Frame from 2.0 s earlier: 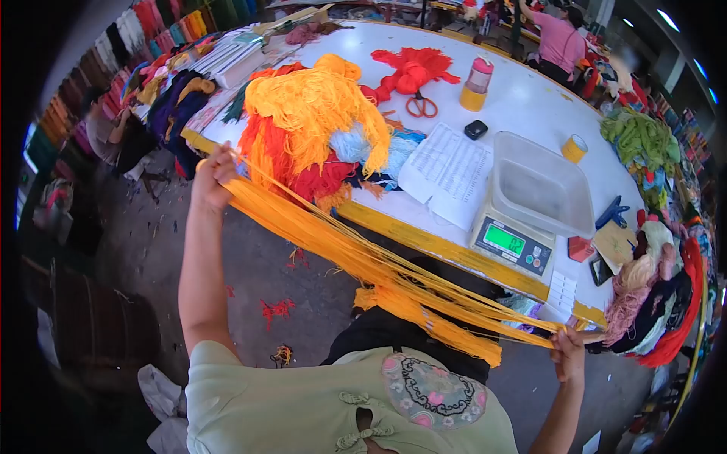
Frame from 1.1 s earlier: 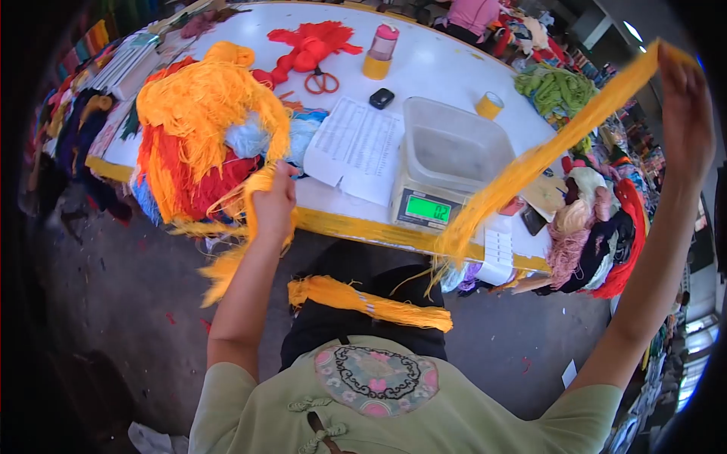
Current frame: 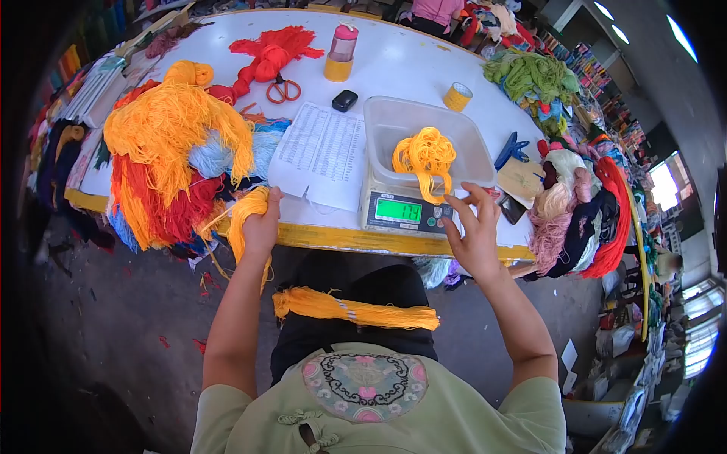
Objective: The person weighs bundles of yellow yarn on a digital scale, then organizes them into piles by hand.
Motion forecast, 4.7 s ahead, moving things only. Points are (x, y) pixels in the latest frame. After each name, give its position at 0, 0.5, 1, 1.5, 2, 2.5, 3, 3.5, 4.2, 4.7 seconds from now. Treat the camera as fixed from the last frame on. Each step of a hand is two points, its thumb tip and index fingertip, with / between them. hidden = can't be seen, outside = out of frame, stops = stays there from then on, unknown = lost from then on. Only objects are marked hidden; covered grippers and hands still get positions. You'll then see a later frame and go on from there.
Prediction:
large yellow yarn hank: (245, 221) (293, 253) (357, 295) (371, 293) (363, 290) (349, 297) (353, 282) (338, 270) (204, 274) (299, 277)
small yellow yarn skein: (426, 157) (435, 174) (426, 220) (431, 218) (432, 214) (421, 210) (423, 210) (418, 212) (316, 306) hidden
small white label: hidden hidden hidden (481, 256) (411, 298) (405, 292) (398, 286) (384, 278) hidden hidden
left hand: (274, 190)/(281, 201) (330, 247)/(337, 233) (393, 311)/(399, 300) (403, 313)/(410, 292) (403, 308)/(410, 271) (396, 299)/(396, 290) (396, 294)/(393, 296) (382, 278)/(383, 266) (194, 267)/(198, 274) (324, 314)/(365, 255)
right hand: (450, 222)/(451, 198) (409, 254)/(403, 246) (461, 272)/(463, 263) (479, 261)/(484, 257) (421, 294)/(423, 285) (405, 293)/(407, 272) (402, 295)/(410, 275) (420, 289)/(422, 275) (464, 318)/(464, 315) (331, 307)/(329, 280)

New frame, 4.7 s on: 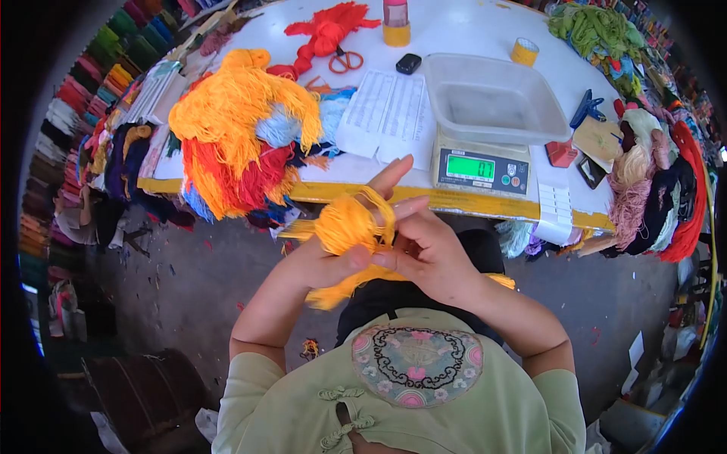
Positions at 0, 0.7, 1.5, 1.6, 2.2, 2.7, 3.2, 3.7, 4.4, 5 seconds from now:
large yellow yarn hank: (348, 225) (389, 209) (228, 228) (220, 232) (359, 232) (341, 246) (354, 221) (403, 223) (421, 237) (461, 252)
small yellow yarn skein: hidden hidden (478, 272) (490, 286) (571, 112) (511, 51) (483, 106) (483, 106) (508, 127) (510, 169)
left hand: (360, 257)/(418, 203) (411, 231)/(423, 201) (151, 202)/(154, 206) (144, 210)/(150, 209) (411, 242)/(415, 250) (355, 241)/(364, 251) (376, 216)/(401, 206) (425, 222)/(444, 208) (464, 249)/(479, 215) (490, 269)/(503, 235)
right hand: (384, 259)/(382, 231) (424, 237)/(423, 239) (585, 274)/(586, 285) (592, 271)/(590, 281) unknown

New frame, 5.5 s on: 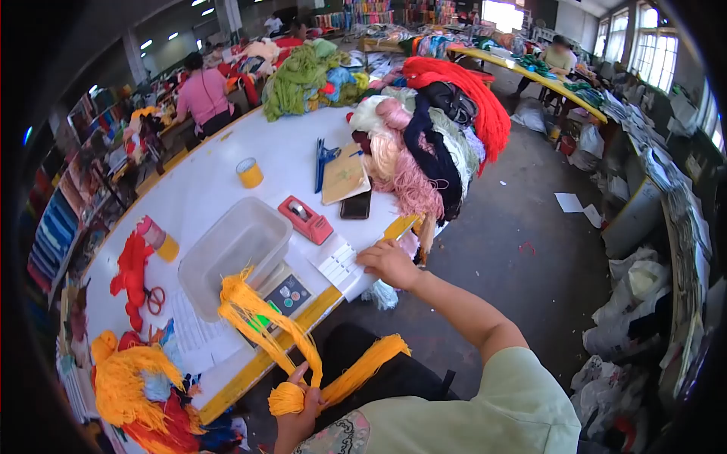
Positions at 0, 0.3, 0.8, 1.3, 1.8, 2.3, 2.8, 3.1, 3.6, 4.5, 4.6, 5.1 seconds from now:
large yellow yarn hank: (286, 398) (288, 400) (288, 400) (287, 397) (265, 408) (254, 422) (247, 416) (244, 411) (193, 437) (187, 434) (190, 428) (199, 416)
small yellow yarn skein: (259, 318) (260, 319) (259, 319) (255, 319) (246, 320) (222, 337) (216, 350) (219, 344) (239, 367) hidden hidden hidden
small white label: hidden hidden (358, 266) (331, 375) (277, 393) (273, 395) (270, 398) (269, 393) (242, 412) hidden hidden hidden
left hand: (315, 390)/(304, 366) (316, 394)/(307, 370) (317, 393)/(308, 371) (319, 397)/(305, 371) (290, 399)/(268, 373) (275, 403)/(270, 393) (269, 409)/(274, 409) (269, 397)/(246, 380) (205, 429)/(213, 427) outside/(191, 395) (196, 453)/(190, 395) (213, 421)/(202, 392)
right hand: (369, 272)/(361, 263) (367, 274)/(360, 264) (366, 275)/(363, 265) (341, 366)/(338, 366) (287, 390)/(279, 382) (278, 396)/(259, 379) (281, 399)/(270, 390) (283, 398)/(262, 386) (352, 306)/(347, 299) (219, 436)/(208, 426) (222, 427)/(215, 418) (217, 407)/(224, 408)

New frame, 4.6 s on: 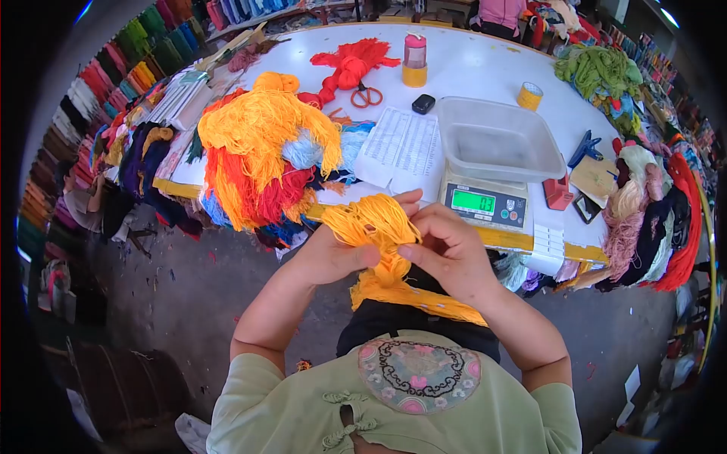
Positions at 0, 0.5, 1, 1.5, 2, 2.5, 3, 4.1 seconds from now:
large yellow yarn hank: (373, 224) (392, 222) (284, 214) (229, 250) (299, 232) (335, 249) (385, 261) (409, 254)
small yellow yarn skein: hidden hidden (444, 261) (519, 309) (563, 122) (493, 137) (502, 141) (505, 153)
left hand: (378, 260)/(415, 199) (407, 241)/(418, 207) (215, 168)/(222, 160) (164, 200)/(170, 196) (329, 225)/(341, 237) (361, 245)/(370, 259) (416, 265)/(418, 276) (453, 274)/(470, 245)
right hand: (403, 253)/(409, 240) (438, 236)/(437, 241) (543, 275)/(543, 285) (590, 285)/(587, 294) unknown

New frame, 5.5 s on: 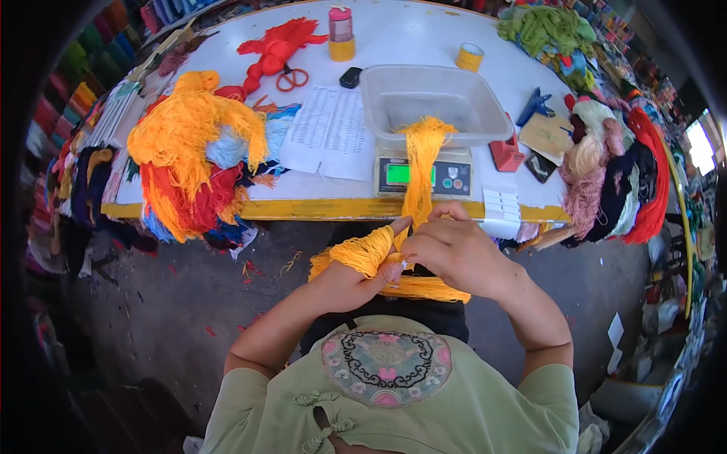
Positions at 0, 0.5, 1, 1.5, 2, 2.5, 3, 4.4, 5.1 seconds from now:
large yellow yarn hank: (362, 252) (336, 261) (345, 245) (337, 243) (262, 232) (214, 233) (309, 218) (175, 246) (266, 197)
small yellow yarn skein: (423, 165) (408, 159) (388, 174) (384, 173) (403, 195) (361, 279) hidden hidden hidden
small yellow yarn skein: hidden hidden hidden hidden hidden hidden hidden (477, 266) (493, 34)
small white label: (404, 264) (390, 236) (388, 268) (388, 247) (338, 245) hidden hidden hidden hidden
left hand: (399, 268)/(408, 227) (381, 259)/(391, 230) (385, 262)/(377, 281) (383, 253)/(385, 241) (291, 236)/(298, 238) (234, 243)/(243, 222) (321, 271)/(344, 192) (109, 202)/(113, 194) (307, 172)/(310, 179)
right hand: (418, 264)/(411, 253) (389, 251)/(387, 222) (394, 272)/(395, 263) (394, 260)/(397, 232) (480, 243)/(483, 236) (452, 278)/(444, 267) (340, 248)/(343, 235) (549, 254)/(546, 258) unknown

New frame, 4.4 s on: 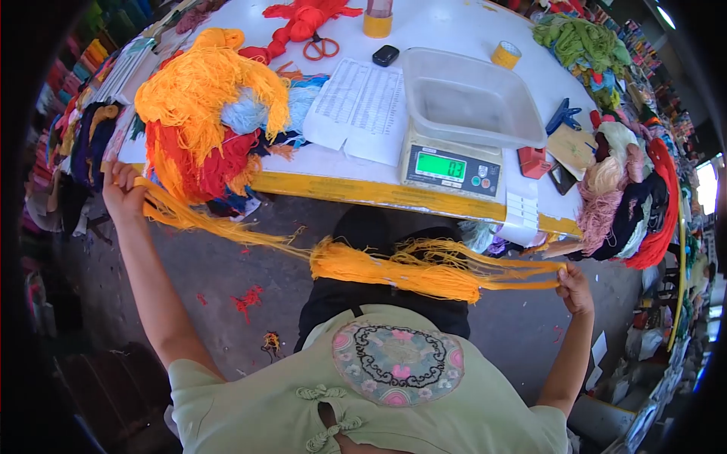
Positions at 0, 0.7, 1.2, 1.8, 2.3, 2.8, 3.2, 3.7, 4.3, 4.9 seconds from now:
large yellow yarn hank: (176, 213) (284, 170) (300, 172) (290, 214) (418, 224) (423, 226) (423, 222) (363, 217) (418, 260) (400, 261)
small yellow yarn skein: (488, 268) (568, 48) (485, 113) (485, 113) (480, 143) (482, 146) (483, 145) (479, 241) (447, 278) (439, 276)
left hand: (108, 162)/(114, 154) (333, 148)/(334, 157) (334, 150)/(335, 154) (305, 206)/(318, 210) (426, 211)/(453, 195) (435, 213)/(458, 201) (441, 220)/(456, 202) (302, 191)/(350, 162) (446, 284)/(464, 267) (430, 279)/(441, 268)

